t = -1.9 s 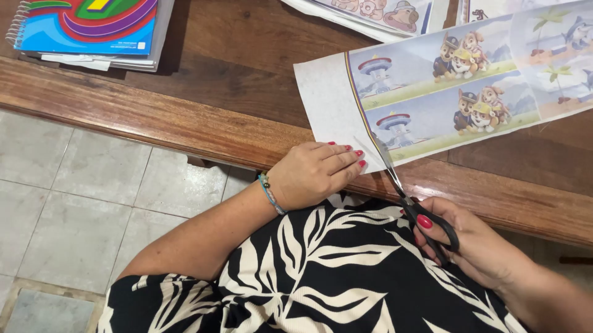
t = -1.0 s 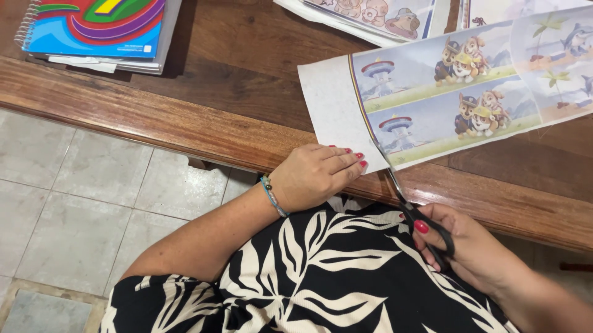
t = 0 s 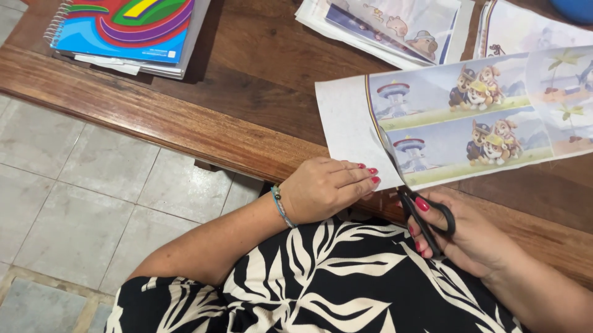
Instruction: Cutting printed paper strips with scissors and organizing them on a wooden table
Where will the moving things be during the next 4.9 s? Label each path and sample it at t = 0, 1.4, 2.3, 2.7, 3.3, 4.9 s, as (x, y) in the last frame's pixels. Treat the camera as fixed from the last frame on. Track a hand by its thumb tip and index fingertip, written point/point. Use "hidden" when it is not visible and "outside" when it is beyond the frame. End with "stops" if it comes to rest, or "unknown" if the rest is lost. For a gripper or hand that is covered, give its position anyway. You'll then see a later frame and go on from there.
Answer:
black-handled scissors: (406, 191) (394, 152) (387, 133) (527, 155) (550, 182) (552, 194)
long cartoon-printed paper strip: (496, 114) (494, 120) (495, 123) (501, 119) (501, 119) (535, 116)
blank white paper piece: (352, 128) (343, 114) (347, 105) (323, 126) (245, 119) outside
left hand: (369, 193)/(374, 183) (360, 192)/(371, 183) (348, 170)/(366, 163) (317, 157)/(310, 106) (261, 112)/(252, 119) outside
right hand: (418, 207)/(413, 212) (399, 160)/(385, 163) (396, 146)/(392, 146) (542, 194)/(526, 163) (541, 213)/(553, 192) (551, 223)/(575, 200)

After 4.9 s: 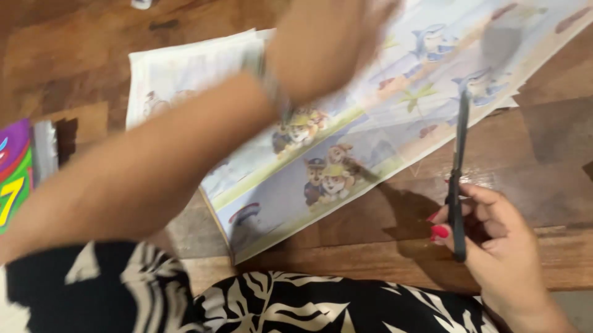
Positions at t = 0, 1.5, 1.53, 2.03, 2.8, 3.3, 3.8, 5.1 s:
black-handled scissors: (456, 178) (447, 249) (447, 246) (446, 240) (453, 247) (475, 216) (507, 168) hidden
long cartoon-printed paper strip: (380, 116) (358, 146) (359, 145) (347, 142) (346, 147) (319, 157) stops
purple print with human figures: (231, 91) (231, 91) (231, 91) (231, 91) (231, 91) (231, 91) (231, 91) outside
left hand: (381, 48)/(381, 13) (240, 295)/(256, 258) (241, 295)/(254, 257) (256, 298)/(248, 253) (237, 138)/(221, 134) (233, 141)/(220, 139) (221, 140)/(211, 112) (225, 142)/(215, 115)
right hand: (438, 232)/(459, 192) (462, 302)/(445, 279) (460, 297)/(444, 275) (464, 286)/(447, 263) (467, 287)/(452, 264) unknown

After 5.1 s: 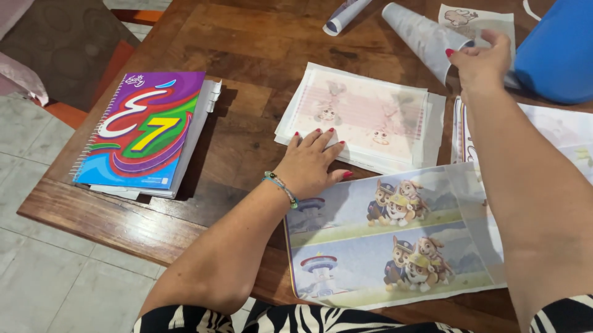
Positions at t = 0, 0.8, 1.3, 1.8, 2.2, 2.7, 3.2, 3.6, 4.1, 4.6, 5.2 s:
purple print with human figures: (428, 42) (360, 100) (365, 116) (369, 112) (365, 110) (351, 113) (325, 105) hidden hidden hidden hidden
translucent capybara print sheet: (474, 30) (474, 30) (474, 30) (474, 30) (478, 63) (469, 64) (356, 98) (360, 114) (356, 116) (356, 109) (376, 117)
left hand: (347, 173)/(342, 145) (330, 138)/(334, 98) (335, 157)/(351, 133) (355, 184)/(356, 147) (356, 185)/(355, 149) (358, 185)/(357, 151) (358, 180)/(352, 148) (352, 166)/(350, 137) (347, 171)/(335, 138) (309, 146)/(301, 115) (125, 142)/(92, 132)
right hand: (452, 55)/(481, 36) (395, 127)/(375, 109) (409, 142)/(395, 143) (407, 137)/(396, 138) (444, 85)/(451, 75) (451, 80)/(447, 69) (393, 155)/(371, 142) (403, 156)/(380, 145) (404, 172)/(386, 151) (331, 153)/(318, 121) (326, 161)/(315, 132)

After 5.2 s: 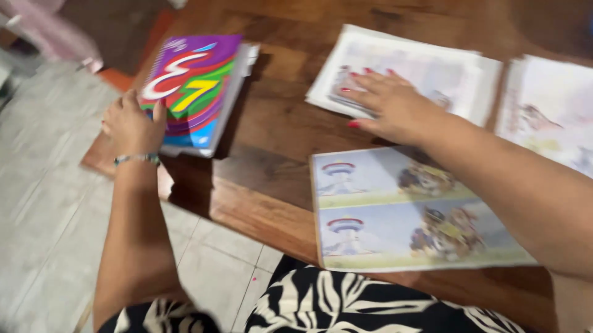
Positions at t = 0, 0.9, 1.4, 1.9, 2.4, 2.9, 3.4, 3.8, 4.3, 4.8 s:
long cartoon-printed paper strip: (445, 205) (445, 205) (445, 205) (445, 205) (445, 205) (497, 204) (504, 207) (506, 208) (499, 205) (502, 205)
translucent capybara print sheet: (408, 74) (396, 77) (402, 84) (392, 88) (400, 104) stops
brown cardboard box: hidden outside hidden hidden (310, 64) (323, 64) (318, 67) (324, 100) stops
left hand: (165, 103)/(137, 92) (341, 133)/(340, 102) (351, 139)/(354, 102) (361, 125)/(356, 90) (311, 54)/(307, 40) (312, 63)/(313, 65) (304, 67)/(283, 43) (366, 240)/(390, 206) (371, 160)/(359, 151) (367, 162)/(356, 157)
right hand: (352, 125)/(344, 95) outside outside unknown

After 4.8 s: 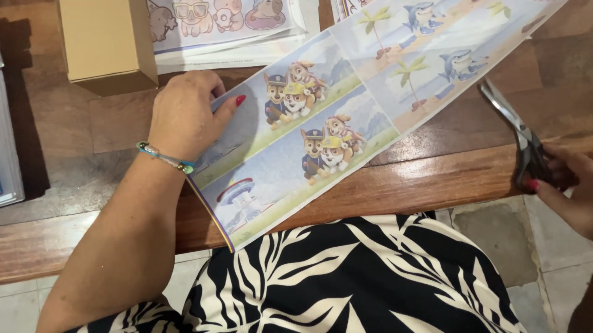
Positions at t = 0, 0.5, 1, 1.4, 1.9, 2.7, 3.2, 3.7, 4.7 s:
black-handled scissors: (525, 137) (518, 162) (470, 195) (467, 188) (452, 181) (440, 169) (440, 170) (442, 174) (437, 177)
left hand: (233, 101)/(219, 100) (298, 49)/(288, 57) (334, 22)/(325, 22) (348, 29)/(337, 37) (347, 28)/(338, 34) (353, 28)/(342, 34) (351, 28)/(342, 32) (350, 28)/(339, 32) (346, 30)/(338, 33)
right hand: (537, 185)/(544, 147) (528, 199)/(530, 157) (498, 225)/(475, 202) (498, 215)/(468, 198) (485, 209)/(458, 187) (462, 193)/(438, 178) (462, 198)/(441, 177) (460, 198)/(446, 180) (458, 205)/(443, 184)

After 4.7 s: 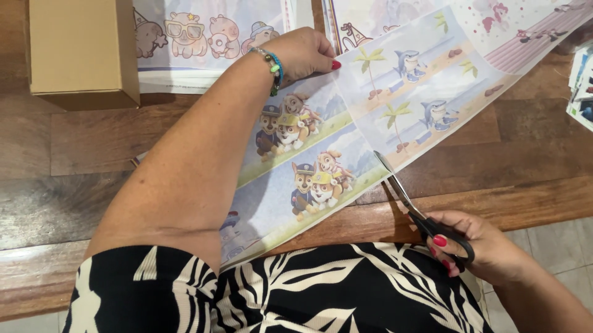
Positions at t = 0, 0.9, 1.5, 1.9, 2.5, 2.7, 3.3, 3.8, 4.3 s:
black-handled scissors: (414, 213) (400, 183) (400, 185) (400, 182) (399, 173) (396, 169) (395, 175) (388, 158) (379, 143)
long cartoon-printed paper strip: (358, 120) (359, 118) (363, 115) (364, 114) (366, 113) (364, 112) (363, 116) (364, 116) (363, 110)
right hand: (434, 242)/(419, 220) (418, 209)/(404, 193) (422, 214)/(404, 193) (420, 214)/(401, 190) (414, 195)/(398, 173) (413, 193)/(398, 170) (408, 195)/(397, 174) (410, 186)/(395, 169) (398, 170)/(390, 148)

